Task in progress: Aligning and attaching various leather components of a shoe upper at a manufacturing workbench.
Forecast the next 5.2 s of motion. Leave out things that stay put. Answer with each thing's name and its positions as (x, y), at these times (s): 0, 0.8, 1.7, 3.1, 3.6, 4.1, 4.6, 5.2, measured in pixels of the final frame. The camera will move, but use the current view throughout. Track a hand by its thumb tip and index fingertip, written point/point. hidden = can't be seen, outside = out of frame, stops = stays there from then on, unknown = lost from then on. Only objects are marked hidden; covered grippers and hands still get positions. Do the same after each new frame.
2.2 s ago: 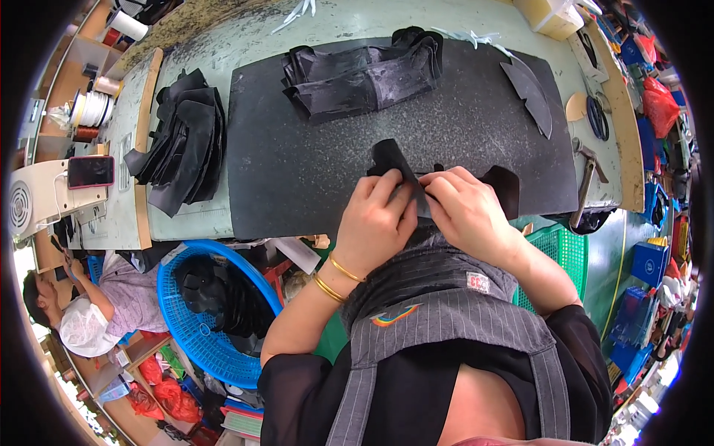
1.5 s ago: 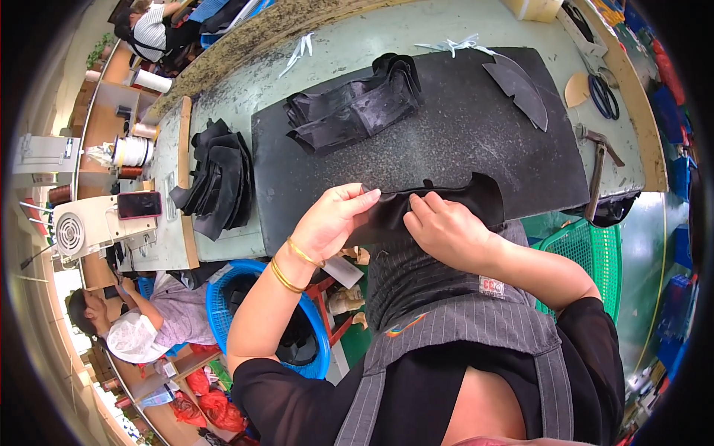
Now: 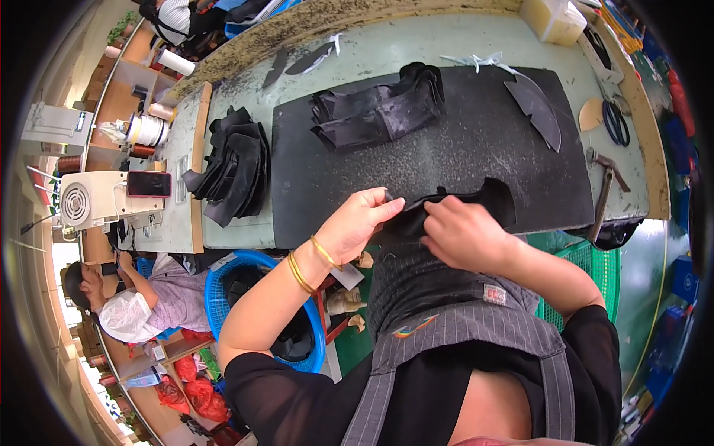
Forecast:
left hand: (401, 198)/(396, 210) (411, 217)/(400, 222) (407, 182)/(403, 191) (411, 226)/(410, 190) (441, 224)/(442, 209) (425, 218)/(441, 204) (423, 227)/(435, 212) (441, 237)/(447, 223)
right hand: (431, 240)/(435, 225) (411, 196)/(408, 191) (437, 225)/(440, 213) (420, 234)/(417, 200) (472, 224)/(465, 211) (473, 221)/(461, 201) (477, 229)/(459, 206) (471, 239)/(458, 220)

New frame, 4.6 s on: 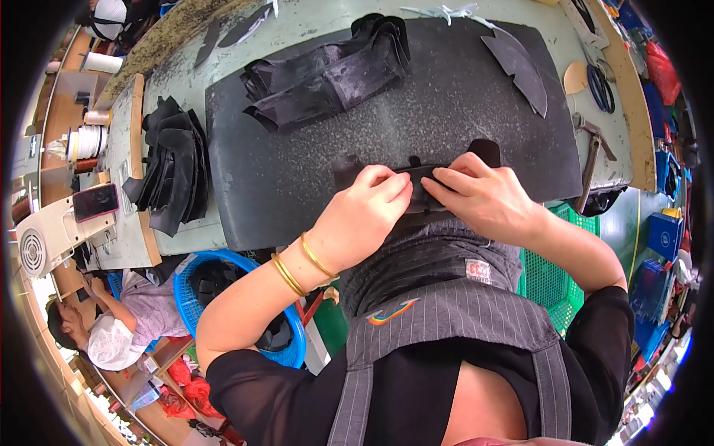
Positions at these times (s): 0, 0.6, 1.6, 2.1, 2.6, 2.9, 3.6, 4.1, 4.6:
left hand: (391, 209)/(405, 190) (414, 220)/(420, 203) (388, 212)/(384, 190) (376, 202)/(382, 177) (370, 207)/(379, 181) (371, 248)/(368, 192) (420, 219)/(417, 192) (410, 208)/(426, 183) (405, 206)/(416, 189)
right hand: (455, 205)/(433, 181) (448, 218)/(432, 197) (417, 218)/(411, 189) (421, 200)/(408, 174) (426, 210)/(401, 174) (415, 221)/(391, 177) (449, 211)/(430, 186) (444, 217)/(433, 193) (450, 226)/(443, 212)

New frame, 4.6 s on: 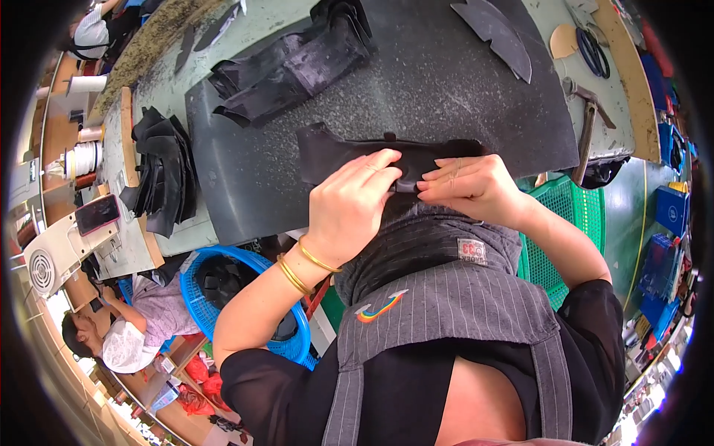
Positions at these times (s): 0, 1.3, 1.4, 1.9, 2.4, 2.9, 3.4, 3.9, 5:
black leather shoe heel piece: (396, 163) (389, 152) (388, 154) (397, 167) (399, 160) (383, 161) (168, 172) stops
black leather shoe heel piece: (292, 67) (292, 67) (292, 67) (292, 67) (292, 67) (292, 67) (292, 67) (304, 76) (394, 136)
grey half-moon heel stiffener: (494, 37) (494, 37) (494, 37) (494, 37) (494, 37) (494, 37) (494, 37) (494, 37) (485, 48)
left hand: (385, 190)/(394, 171) (385, 191)/(392, 178) (381, 191)/(387, 178) (370, 204)/(351, 159) (387, 201)/(393, 178) (394, 195)/(400, 178) (196, 191)/(180, 181) (322, 135)/(320, 94) (463, 71)/(447, 45)
right hand: (434, 208)/(425, 193) (428, 196)/(415, 173) (425, 197)/(410, 171) (417, 190)/(401, 174) (431, 205)/(413, 181) (447, 211)/(436, 174) (473, 116)/(469, 106) (275, 63)/(296, 57) (480, 58)/(489, 30)

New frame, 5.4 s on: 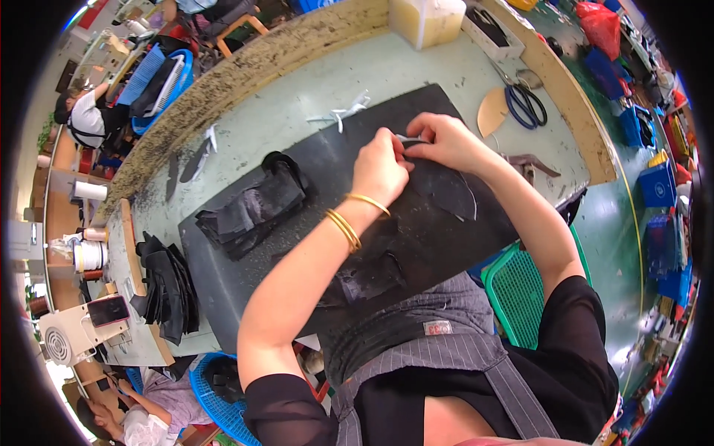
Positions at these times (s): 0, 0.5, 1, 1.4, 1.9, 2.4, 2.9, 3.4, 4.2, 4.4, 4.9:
grey half-moon heel stiffener: (441, 181) (366, 250) (349, 285) (350, 288) (351, 288) (351, 254) (358, 293) (354, 290) (359, 295) stops
bunch of white strips: (341, 113) (341, 113) (341, 113) (341, 113) (341, 113) (341, 113) (341, 113) (341, 113) (356, 133) (378, 142) (372, 145)
left hand: (408, 166)/(395, 153) (347, 290)/(326, 281) (327, 300)/(326, 289) (325, 288)/(317, 275) (329, 299)/(331, 284) (337, 287)/(338, 261) (357, 312)/(362, 286) (363, 312)/(365, 286) (334, 137)/(321, 115) (326, 134)/(325, 129) (351, 138)/(349, 135)
right hand: (412, 148)/(414, 134) (438, 197)/(460, 154) (363, 282)/(363, 271) (367, 282)/(374, 270) (366, 282)/(370, 268) (369, 282)/(358, 265) (402, 299)/(384, 288) (396, 286)/(396, 280) (352, 114)/(343, 110) (374, 105)/(367, 103) (377, 169)/(374, 159)

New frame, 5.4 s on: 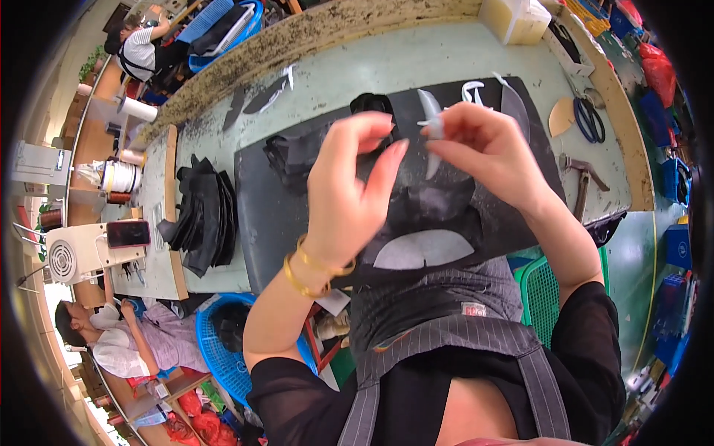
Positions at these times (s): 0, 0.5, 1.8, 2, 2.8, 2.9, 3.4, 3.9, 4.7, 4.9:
black leather shoe heel piece: (422, 223) (418, 231) (416, 228) (414, 231) (421, 241) (423, 246) (422, 250) (422, 248) (425, 253) (426, 255)
grey half-moon heel stiffener: (423, 250) (422, 263) (437, 251) (439, 249) hidden hidden hidden hidden hidden hidden
thin white reinforcement strip: (432, 132) (420, 253) (420, 238) (422, 235) hidden hidden hidden hidden hidden hidden
left hand: (394, 163)/(390, 139) (405, 288)/(409, 264) (438, 276)/(424, 241) (426, 266)/(419, 239) (401, 241)/(403, 218) (401, 252)/(398, 239) (398, 256)/(400, 244) (404, 274)/(413, 259) (449, 267)/(447, 253) (449, 269)/(453, 249)
right hand: (433, 150)/(428, 131) (418, 253)/(417, 246) (445, 231)/(450, 226) (443, 226)/(456, 222) (435, 255)/(433, 246) (439, 255)/(438, 240) (438, 261)/(428, 238) (446, 275)/(432, 257) (473, 219)/(477, 248) (457, 223)/(468, 234)

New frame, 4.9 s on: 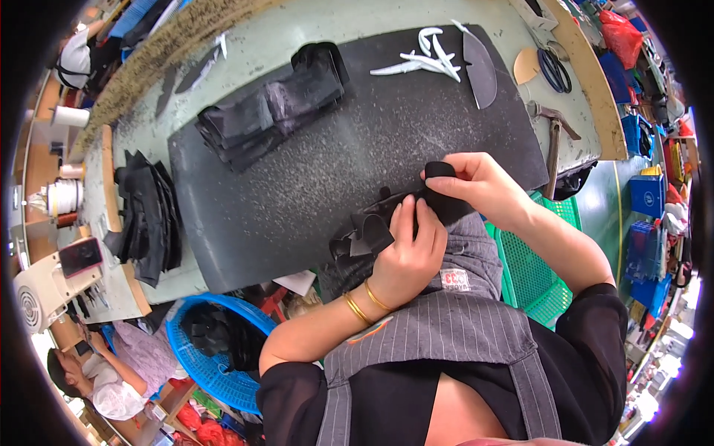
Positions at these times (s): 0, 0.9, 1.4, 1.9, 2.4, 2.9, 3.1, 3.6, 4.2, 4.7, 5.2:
black leather shoe heel piece: (396, 217) (395, 213) (401, 212) (399, 209) (390, 212) (393, 210) (392, 203) (395, 217) (387, 213) (391, 216) (385, 216)
grey half-moon heel stiffener: hidden hidden hidden hidden hidden (360, 233) (373, 225) hidden hidden hidden hidden
left hand: (426, 230)/(427, 208) (419, 209)/(415, 192) (424, 227)/(428, 200) (428, 222)/(435, 187) (405, 252)/(411, 230) (342, 238)/(341, 211) (362, 243)/(362, 220) (327, 191)/(326, 218) (345, 206)/(323, 221) (340, 211)/(334, 210) (355, 245)/(348, 206)
right hand: (430, 179)/(443, 190) (417, 270)/(424, 197) (429, 180)/(439, 157) (459, 184)/(465, 163) (438, 248)/(426, 208) (376, 236)/(384, 220) (379, 204)/(388, 201) (378, 243)/(377, 227) (374, 244)/(366, 222) (375, 244)/(355, 213) (379, 233)/(360, 206)

